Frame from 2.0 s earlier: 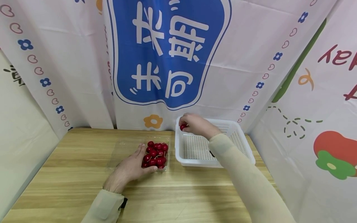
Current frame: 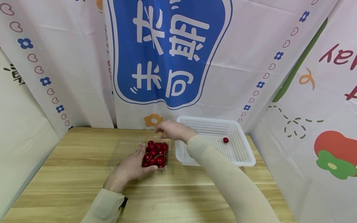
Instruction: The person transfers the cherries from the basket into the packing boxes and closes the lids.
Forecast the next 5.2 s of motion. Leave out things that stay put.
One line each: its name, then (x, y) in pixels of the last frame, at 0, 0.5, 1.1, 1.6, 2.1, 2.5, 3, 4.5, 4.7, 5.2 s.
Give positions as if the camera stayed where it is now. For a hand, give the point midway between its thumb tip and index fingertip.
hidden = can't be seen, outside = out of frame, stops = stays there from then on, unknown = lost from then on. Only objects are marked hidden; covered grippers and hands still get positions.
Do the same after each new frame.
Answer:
red cherry: (226, 140) (226, 140) (226, 140) (226, 140) (226, 140) hidden hidden (182, 125) (177, 125) (164, 131)
right hand: (153, 136) (173, 129) (193, 131) (206, 135) (217, 139) (220, 143) (213, 142) (175, 127) (170, 128) (158, 133)

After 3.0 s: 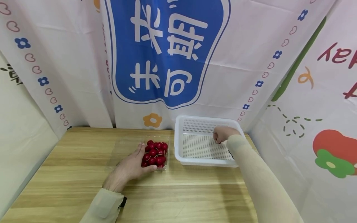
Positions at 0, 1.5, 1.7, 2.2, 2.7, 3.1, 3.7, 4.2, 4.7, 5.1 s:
red cherry: hidden (180, 124) (175, 124) (163, 131) (156, 140) (153, 140) hidden hidden hidden hidden
clear plastic clamshell box: (154, 155) hidden (153, 155) (153, 155) (153, 155) (152, 155) (142, 156) (133, 159) (130, 160) (129, 159)
right hand: (212, 142) (174, 127) (169, 128) (157, 133) (151, 137) (152, 134) (152, 143) (144, 154) stops

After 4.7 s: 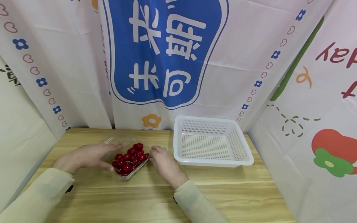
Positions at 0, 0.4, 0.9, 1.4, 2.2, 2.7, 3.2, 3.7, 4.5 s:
clear plastic clamshell box: (129, 160) (128, 160) (129, 160) (127, 159) (127, 158) (128, 158) (127, 154) (128, 153) (132, 149)
left hand: (115, 158) (103, 140) (96, 140) (90, 130) (103, 130) (118, 147) (122, 161) (122, 162) (108, 151)
right hand: (145, 156) (145, 157) (145, 157) (146, 157) (145, 157) (144, 157) (147, 152) (144, 150) (145, 149)

